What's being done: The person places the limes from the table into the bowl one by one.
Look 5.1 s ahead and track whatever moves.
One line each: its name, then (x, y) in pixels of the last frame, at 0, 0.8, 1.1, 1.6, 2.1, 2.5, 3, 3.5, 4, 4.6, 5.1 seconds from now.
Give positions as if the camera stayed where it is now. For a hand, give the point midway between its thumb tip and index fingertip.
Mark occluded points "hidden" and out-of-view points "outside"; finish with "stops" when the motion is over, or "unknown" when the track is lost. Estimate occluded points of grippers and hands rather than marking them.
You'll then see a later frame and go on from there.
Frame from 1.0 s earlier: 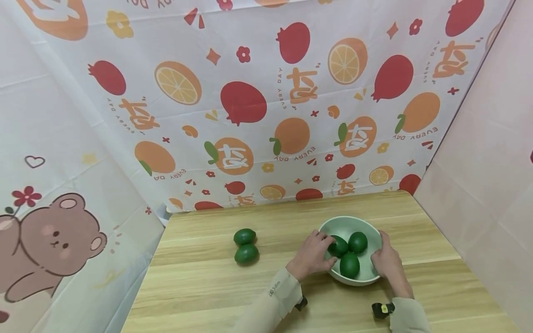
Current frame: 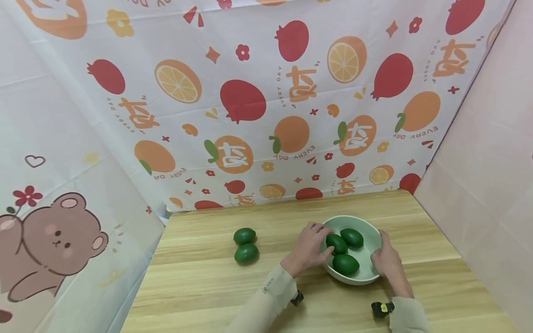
green lime: (247, 253) (247, 253) (247, 253) (247, 253) (247, 253) (247, 253) (247, 253) (249, 253) (252, 256) (255, 258) (258, 259)
left hand: (320, 241) (296, 234) (288, 235) (274, 239) (257, 244) (251, 247) (245, 251) (243, 254) (245, 258) (246, 260) (249, 259)

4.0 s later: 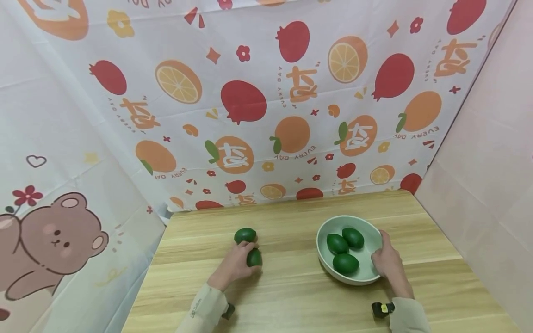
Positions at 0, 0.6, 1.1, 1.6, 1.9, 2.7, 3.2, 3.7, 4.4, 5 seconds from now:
green lime: (252, 257) (256, 259) (258, 260) (262, 256) (264, 251) (274, 243) (280, 239) (290, 238) (302, 233) (314, 235)
left hand: (245, 258) (247, 260) (250, 260) (254, 257) (256, 252) (265, 244) (272, 240) (281, 240) (294, 235) (306, 238)

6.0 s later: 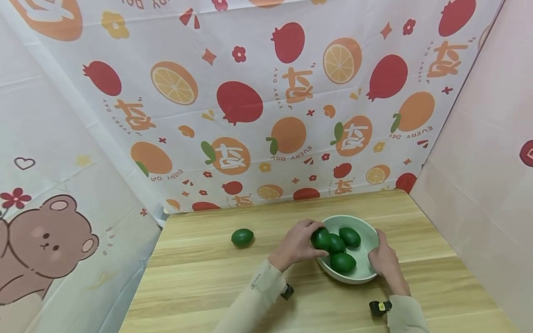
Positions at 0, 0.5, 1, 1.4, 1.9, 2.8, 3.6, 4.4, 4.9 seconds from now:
green lime: (321, 239) (323, 244) (325, 244) (326, 244) (327, 246) (327, 247) (329, 247) (329, 247) (329, 252)

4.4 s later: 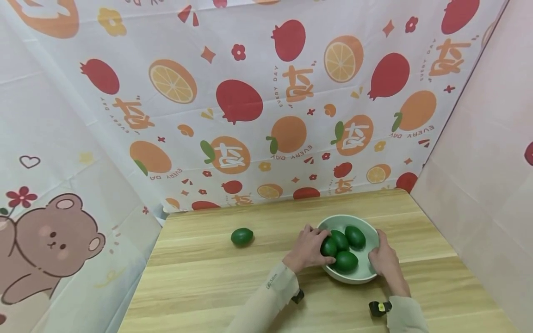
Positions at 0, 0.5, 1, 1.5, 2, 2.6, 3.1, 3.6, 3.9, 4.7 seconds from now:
left hand: (320, 248) (320, 249) (317, 243) (308, 235) (292, 231) (271, 231) (254, 228) (240, 226) (237, 227) (236, 232)

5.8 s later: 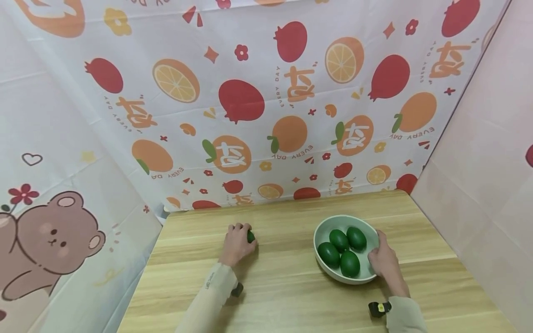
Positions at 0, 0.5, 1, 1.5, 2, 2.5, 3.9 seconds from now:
green lime: (248, 237) (250, 237) (253, 237) (258, 235) (263, 233) (270, 231) (301, 230)
left hand: (239, 236) (240, 237) (244, 237) (249, 235) (254, 234) (261, 230) (293, 230)

